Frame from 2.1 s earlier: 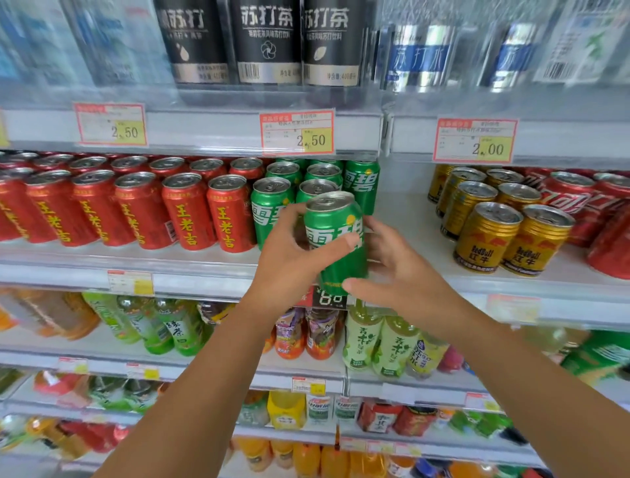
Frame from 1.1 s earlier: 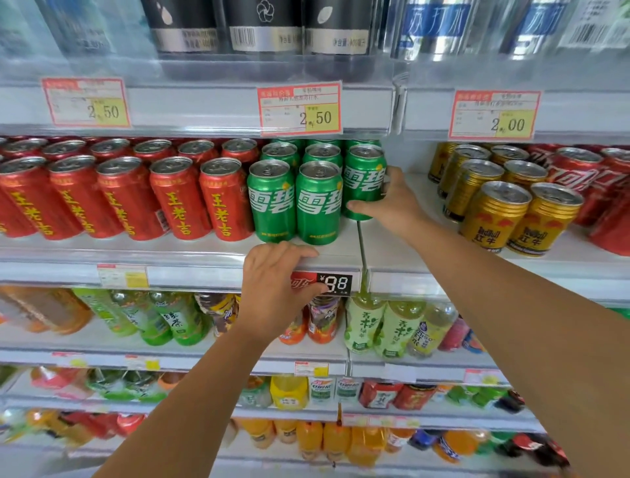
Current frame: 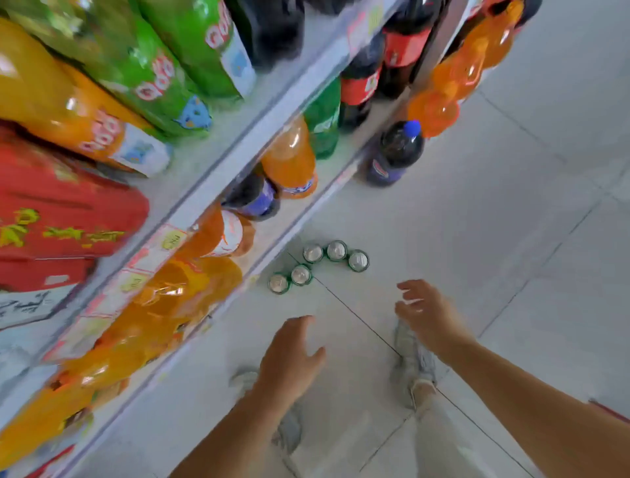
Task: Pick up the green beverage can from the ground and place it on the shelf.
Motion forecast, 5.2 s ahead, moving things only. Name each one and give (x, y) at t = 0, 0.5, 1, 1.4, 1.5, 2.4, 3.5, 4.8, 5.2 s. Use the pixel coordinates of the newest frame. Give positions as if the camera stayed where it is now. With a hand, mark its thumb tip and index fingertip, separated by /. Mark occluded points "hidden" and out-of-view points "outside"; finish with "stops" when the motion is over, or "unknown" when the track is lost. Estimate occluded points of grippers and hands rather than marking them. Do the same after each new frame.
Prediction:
green Sprite can: (357, 261) (357, 261) (371, 265) (389, 322) hidden hidden hidden hidden hidden
green Sprite can: (337, 251) (337, 251) (335, 258) (230, 332) hidden hidden hidden hidden hidden
left hand: (323, 342)/(313, 314) (338, 268)/(332, 230) (344, 273)/(333, 246) (272, 391)/(233, 272) unknown
right hand: (393, 305)/(394, 289) (356, 281)/(366, 244) (359, 274)/(374, 254) (356, 361)/(405, 281) unknown

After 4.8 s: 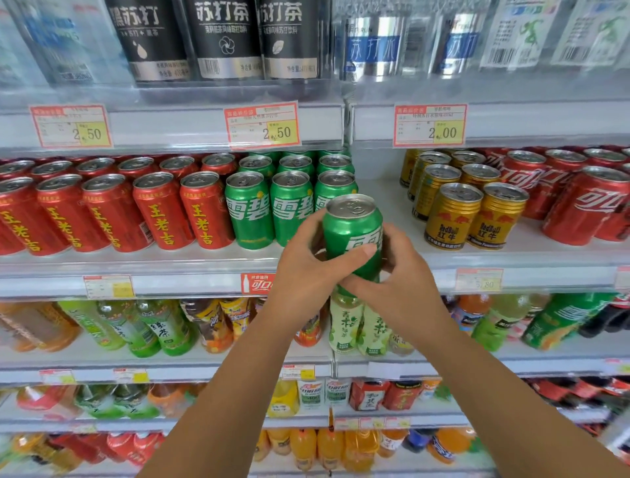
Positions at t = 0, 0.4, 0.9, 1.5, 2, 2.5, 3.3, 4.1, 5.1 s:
green Sprite can: (352, 241) (387, 203) (380, 192) (371, 163) (368, 157) (367, 167) stops
green Sprite can: hidden hidden hidden hidden hidden hidden outside outside (517, 375)
green Sprite can: outside outside outside outside outside outside outside outside (435, 371)
left hand: (370, 250)/(349, 210) (333, 269)/(314, 253) (333, 269)/(316, 258) (332, 270)/(317, 258) (332, 269)/(316, 258) (332, 266)/(318, 249) outside outside (463, 393)/(436, 342)
right hand: (336, 275)/(356, 224) (366, 222)/(404, 189) (374, 220)/(394, 185) (357, 185)/(379, 161) (356, 177)/(375, 156) (366, 197)/(383, 171) outside outside (481, 385)/(520, 355)

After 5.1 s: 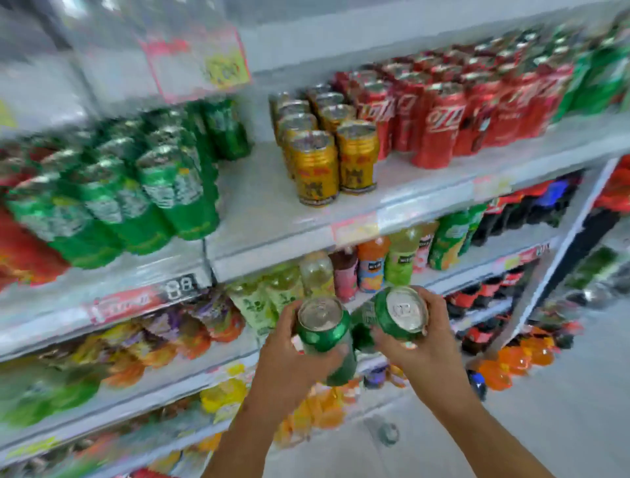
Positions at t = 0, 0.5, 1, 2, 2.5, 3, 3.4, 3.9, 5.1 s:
green Sprite can: (391, 318) (229, 198) (223, 181) (212, 142) (137, 133) (137, 133) (137, 133) (137, 133) hidden
green Sprite can: (326, 337) (153, 262) (171, 267) (164, 265) (163, 257) (235, 185) (245, 172) (241, 161) hidden
left hand: (350, 352)/(323, 307) (148, 258)/(117, 231) (162, 254)/(145, 231) (154, 242)/(147, 223) (159, 238)/(144, 217) (192, 210)/(169, 169) (209, 278)/(194, 249) (211, 279)/(191, 251) (356, 469)/(360, 455)
right hand: (369, 336)/(399, 294) (237, 210)/(258, 158) (223, 185)/(258, 144) (222, 164)/(240, 140) (222, 193)/(223, 158) (206, 226)/(230, 166) (218, 199)/(253, 158) (231, 193)/(250, 151) (422, 434)/(423, 421)

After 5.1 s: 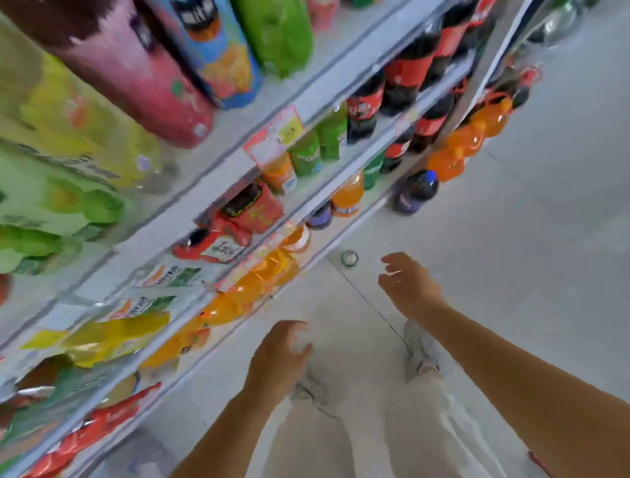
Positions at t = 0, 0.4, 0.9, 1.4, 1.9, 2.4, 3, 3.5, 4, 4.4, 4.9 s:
left hand: (311, 344)/(312, 327) (334, 307)/(334, 300) (319, 314)/(318, 308) (355, 305)/(335, 252) unknown
right hand: (380, 276)/(379, 260) (362, 287)/(369, 274) (347, 276)/(348, 260) (353, 275)/(359, 239) unknown

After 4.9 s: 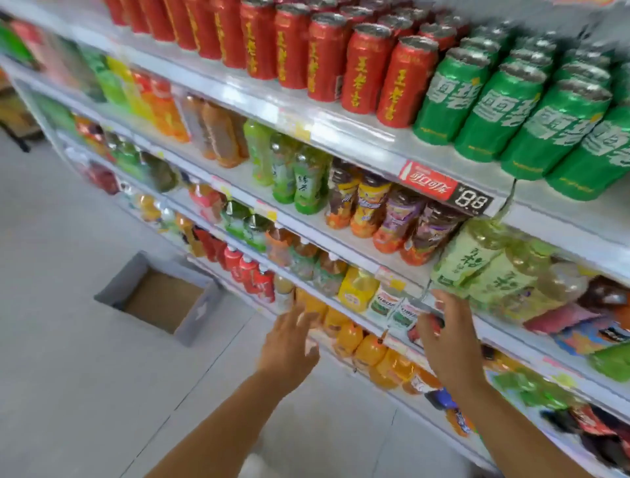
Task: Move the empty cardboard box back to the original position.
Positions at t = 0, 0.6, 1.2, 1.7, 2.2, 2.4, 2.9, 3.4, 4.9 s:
empty white cardboard box: (160, 298) (160, 298) (160, 298) (157, 296) (135, 282) (100, 270) outside outside outside
left hand: (318, 341)/(316, 308) (102, 353)/(92, 345) (117, 298)/(108, 303) (146, 313)/(138, 323) (113, 308)/(107, 311) (69, 298)/(67, 302) outside outside outside
right hand: (423, 314)/(432, 291) (217, 289)/(223, 275) (167, 253)/(170, 247) (178, 275)/(182, 270) (164, 258)/(169, 258) (132, 243)/(137, 243) outside outside unknown

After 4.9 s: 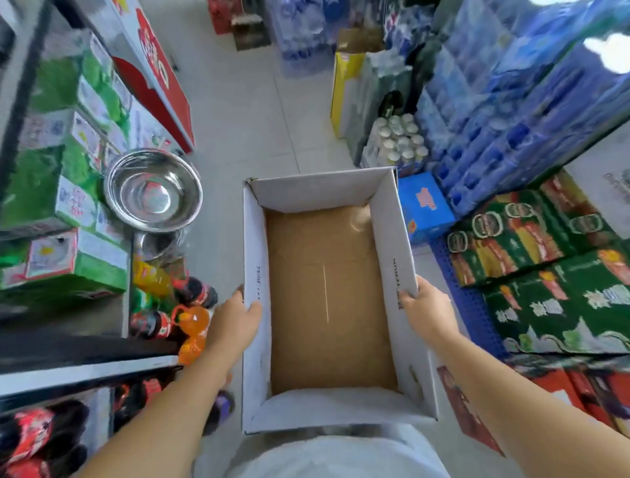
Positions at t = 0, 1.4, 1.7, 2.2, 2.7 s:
empty white cardboard box: (331, 299) outside outside outside (317, 51)
left hand: (255, 301)/(249, 293) outside outside outside (306, 40)/(310, 43)
right hand: (406, 291)/(398, 287) outside outside (319, 7)/(321, 10) (323, 64)/(327, 69)

